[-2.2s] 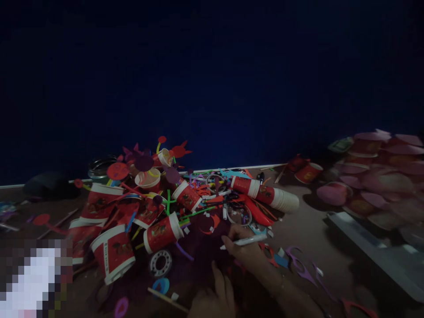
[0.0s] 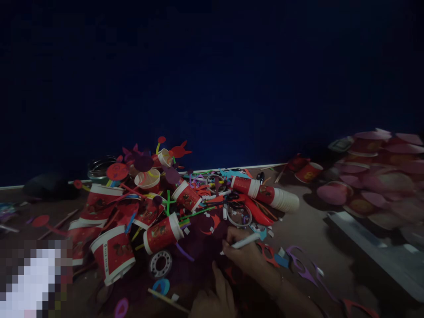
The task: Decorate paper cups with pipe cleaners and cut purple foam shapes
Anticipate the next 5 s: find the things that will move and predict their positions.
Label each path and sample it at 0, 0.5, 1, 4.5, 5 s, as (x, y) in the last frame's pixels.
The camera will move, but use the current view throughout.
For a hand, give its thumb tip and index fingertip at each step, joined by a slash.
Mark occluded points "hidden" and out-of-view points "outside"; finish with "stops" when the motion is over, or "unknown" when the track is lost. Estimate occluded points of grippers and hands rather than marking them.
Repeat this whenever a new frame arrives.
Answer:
white marker pen: (243, 242) (244, 241) (251, 234) (233, 234) (233, 241)
left hand: (228, 294)/(221, 276) (229, 294)/(221, 276) (227, 291)/(222, 274) (222, 282)/(223, 275) (204, 232)/(209, 217)
right hand: (224, 242)/(232, 248) (224, 241)/(231, 247) (229, 233)/(237, 238) (227, 215)/(217, 211) unknown

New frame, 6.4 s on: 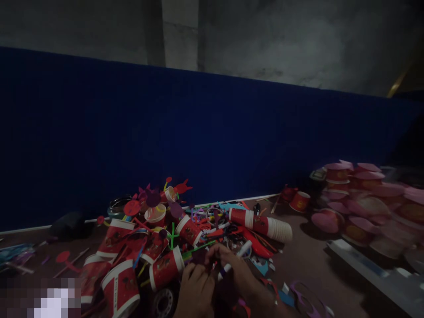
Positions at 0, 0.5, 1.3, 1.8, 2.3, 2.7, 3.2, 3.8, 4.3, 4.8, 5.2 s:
white marker pen: (224, 271) (208, 223) (207, 233) stops
dark purple foam sheet: (217, 293) (217, 293) (217, 293) (217, 293) (216, 265) (216, 264) (215, 264) (214, 260) (209, 258) (205, 259) (204, 262)
black-handled scissors: hidden hidden hidden (279, 275) (266, 265) (264, 266) (260, 266) (250, 259) (243, 255) (239, 258) (240, 263)
left hand: (208, 279)/(219, 270) (190, 241)/(198, 235) (225, 299)/(218, 284) (218, 306)/(219, 304) (216, 301)/(220, 297) (215, 297)/(221, 297) (218, 303)/(224, 294) (217, 300)/(225, 294) (218, 296)/(224, 291) (219, 298)/(226, 290) (224, 300)/(227, 290)
right hand: (219, 253)/(210, 259) (233, 228)/(226, 227) (244, 241)/(236, 234) (275, 281)/(269, 281) (264, 270)/(256, 271) (266, 271)/(257, 270) (264, 271)/(254, 271) (252, 267)/(245, 268) (245, 266)/(239, 267) (240, 269)/(233, 264) (240, 274)/(232, 271)

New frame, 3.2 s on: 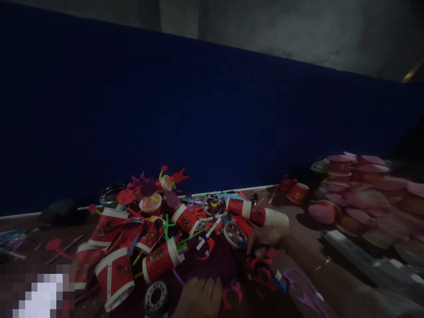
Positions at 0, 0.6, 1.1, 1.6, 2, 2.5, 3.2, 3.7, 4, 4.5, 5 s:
dark purple foam sheet: (211, 263) (210, 260) (205, 257) (200, 262) (198, 264) (193, 265) (194, 267) (204, 268) (194, 263) (189, 260) (193, 263)
black-handled scissors: (256, 254) (246, 248) (239, 244) (235, 247) (236, 252) (233, 254) (222, 249) (225, 244) (225, 242) (223, 238) (221, 244)
left hand: (213, 289)/(219, 280) (212, 286)/(220, 280) (213, 283)/(219, 277) (214, 285)/(221, 277) (218, 287)/(222, 277) (218, 290)/(222, 279) (218, 287)/(223, 280) (194, 301)/(185, 282) (186, 297)/(185, 297) (179, 292)/(180, 291) (179, 292)/(181, 291)
right hand: (259, 260)/(249, 259) (248, 256)/(240, 256) (241, 255)/(235, 254) (236, 258)/(228, 252) (236, 262)/(227, 259) (231, 264)/(225, 260) (220, 260)/(215, 257) (227, 256)/(219, 251) (226, 252)/(218, 248) (223, 246)/(216, 244) (225, 252)/(216, 248)

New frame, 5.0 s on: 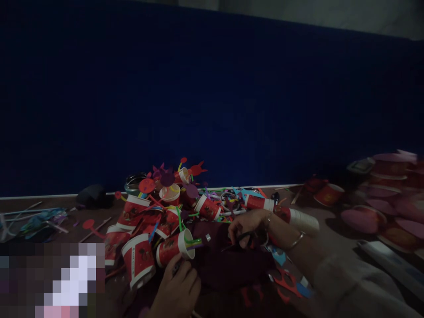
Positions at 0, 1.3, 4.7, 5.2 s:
dark purple foam sheet: (229, 265) (228, 266) (228, 259) (230, 248)
black-handled scissors: (240, 241) (231, 246) hidden hidden
left hand: (199, 283)/(199, 282) (199, 286)/(201, 281) (199, 275)/(204, 269) (211, 290)/(205, 275)
right hand: (245, 251)/(234, 245) (232, 256)/(225, 251) unknown

